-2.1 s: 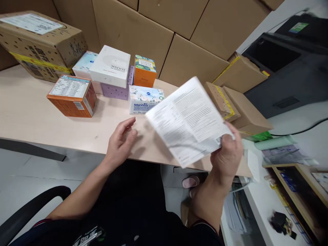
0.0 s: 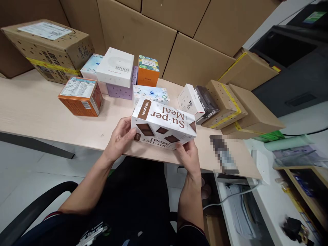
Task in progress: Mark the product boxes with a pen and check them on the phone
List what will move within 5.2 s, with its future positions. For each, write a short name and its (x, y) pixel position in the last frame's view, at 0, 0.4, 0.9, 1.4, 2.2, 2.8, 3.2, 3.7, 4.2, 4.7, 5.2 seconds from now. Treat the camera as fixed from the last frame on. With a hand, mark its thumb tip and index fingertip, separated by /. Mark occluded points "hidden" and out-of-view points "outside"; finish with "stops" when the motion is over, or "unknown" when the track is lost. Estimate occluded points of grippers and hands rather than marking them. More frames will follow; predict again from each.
black smartphone: (224, 154) (224, 154) (224, 154) (224, 154) (224, 154) (224, 154) (224, 154) (224, 154) (224, 154) (224, 154) (219, 149)
black pen: hidden hidden hidden hidden (216, 140) (182, 129) (181, 129) (182, 129) (209, 148) (203, 142) (197, 135)
white Super Meal chocolate box: (163, 125) (162, 132) (157, 130) (157, 129) (166, 134) (163, 131) (163, 131) (164, 131) (168, 133) (168, 131) (168, 131)
left hand: (133, 130)/(136, 119) (135, 134)/(133, 115) (134, 125)/(131, 112) (129, 125)/(132, 114) (150, 143)/(152, 124) (153, 151)/(156, 138) (153, 151)/(156, 138) (153, 151)/(156, 138) (153, 150)/(155, 138) (152, 146)/(156, 135) (153, 146)/(156, 135)
right hand: (177, 143)/(181, 126) (184, 140)/(179, 130) (189, 135)/(183, 133) (184, 134)/(183, 136) (198, 130)/(195, 127) (165, 127)/(164, 130) (164, 128)/(163, 130) (164, 127)/(163, 129) (207, 136)/(206, 129) (194, 137)/(192, 128) (214, 150)/(225, 147)

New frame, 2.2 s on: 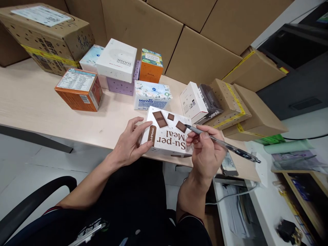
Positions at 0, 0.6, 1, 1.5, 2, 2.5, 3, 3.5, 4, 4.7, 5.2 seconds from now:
black smartphone: (229, 164) (229, 164) (229, 164) (229, 164) (229, 164) (229, 164) (221, 150) (237, 166) (174, 184) hidden hidden
black pen: (221, 143) (185, 128) (184, 128) (185, 129) (211, 150) (205, 143) (199, 137) (194, 130) stops
white Super Meal chocolate box: (168, 133) (163, 129) (163, 129) (164, 130) (168, 133) (169, 130) (169, 130) (170, 131) (168, 126) (165, 121) (165, 121)
left hand: (151, 142)/(153, 122) (153, 150)/(156, 137) (153, 150)/(156, 137) (153, 150)/(156, 137) (153, 149)/(156, 136) (153, 145)/(156, 133) stops
right hand: (201, 131)/(198, 128) (166, 126)/(165, 129) (165, 126)/(164, 129) (165, 126)/(164, 128) (209, 137)/(208, 130) (195, 137)/(193, 128) (215, 151)/(225, 148) (237, 165)/(242, 155) (193, 158)/(159, 160) (189, 148)/(162, 144) (192, 150)/(163, 144)

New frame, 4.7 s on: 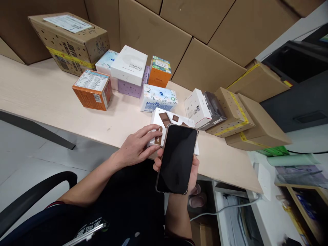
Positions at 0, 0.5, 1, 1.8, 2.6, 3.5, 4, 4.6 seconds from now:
black smartphone: (177, 159) (178, 159) (205, 163) (226, 167) stops
white Super Meal chocolate box: (172, 123) (172, 123) (173, 132) (174, 132) hidden (189, 101) stops
floral Manhua tissue pack: (158, 98) (158, 98) (158, 98) (158, 98) (158, 98) (143, 119) (155, 125) (161, 127)
left hand: (157, 145)/(162, 135) (157, 145)/(162, 135) (158, 146)/(162, 135) (156, 139)/(156, 123) (152, 119)/(155, 104) (137, 132)/(138, 112) (143, 134)/(140, 107) (137, 121)/(141, 118)

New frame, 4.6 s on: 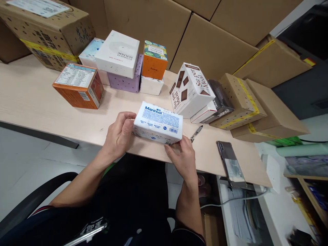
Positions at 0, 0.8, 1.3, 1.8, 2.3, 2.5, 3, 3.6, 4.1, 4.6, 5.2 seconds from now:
black pen: (196, 133) (196, 133) (196, 133) (196, 133) (196, 133) (196, 133) (194, 136) (219, 141) (209, 141) (206, 139) (202, 142)
floral Manhua tissue pack: (158, 124) (162, 126) (164, 126) (167, 131) (162, 125) stops
left hand: (129, 120)/(136, 115) (129, 122)/(138, 120) (148, 142)/(143, 121) (146, 141)/(144, 121) (149, 136)/(144, 120) (147, 137)/(143, 115) (150, 140)/(155, 126) (167, 141)/(172, 135) stops
right hand: (167, 145)/(172, 133) (172, 144)/(177, 139) (173, 146)/(177, 142) (181, 146)/(182, 136) (179, 145)/(182, 131) (178, 146)/(182, 132) (198, 138)/(190, 133) (208, 134)/(206, 133) (194, 134)/(192, 134) (190, 133)/(188, 134) (199, 139)/(197, 130)

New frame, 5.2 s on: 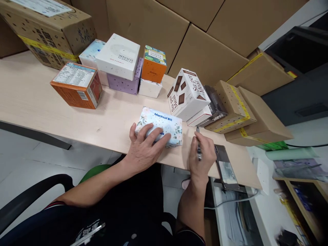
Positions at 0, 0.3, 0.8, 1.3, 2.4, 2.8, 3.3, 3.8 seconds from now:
black smartphone: (226, 167) (226, 167) (222, 162) (234, 176) (168, 162) (168, 161) (170, 162) (223, 173)
black pen: (198, 144) (184, 140) stops
floral Manhua tissue pack: (160, 126) (159, 126) (159, 126) (159, 125) (155, 119) (155, 119) (155, 120) (160, 126)
left hand: (162, 142)/(168, 136) (160, 141)/(169, 134) (159, 140)/(169, 134) (158, 141)/(169, 134) (163, 151)/(166, 137) (162, 148)/(168, 136) (161, 145)/(167, 135) (158, 142)/(169, 135)
right hand: (195, 141)/(193, 132) (187, 143)/(181, 133) (215, 162)/(228, 157) (245, 186)/(218, 155) (186, 151)/(155, 148) (187, 149)/(157, 144) (188, 149)/(162, 143) (223, 167)/(237, 157)

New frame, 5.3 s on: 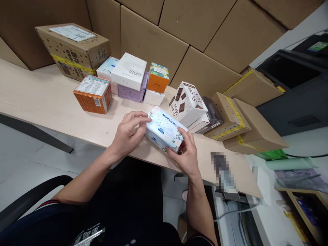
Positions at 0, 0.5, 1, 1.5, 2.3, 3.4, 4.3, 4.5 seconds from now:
floral Manhua tissue pack: (165, 130) (186, 111) (209, 89) stops
orange and green Binking box: (158, 78) (158, 78) (158, 78) (155, 75) (162, 129) (162, 130) (164, 133) (162, 135)
left hand: (144, 124)/(151, 120) (150, 133)/(153, 124) (151, 135)/(155, 128) (150, 134)/(153, 129) (161, 150)/(152, 113) (159, 149)/(150, 113) (148, 134)/(149, 113) (158, 145)/(150, 112)

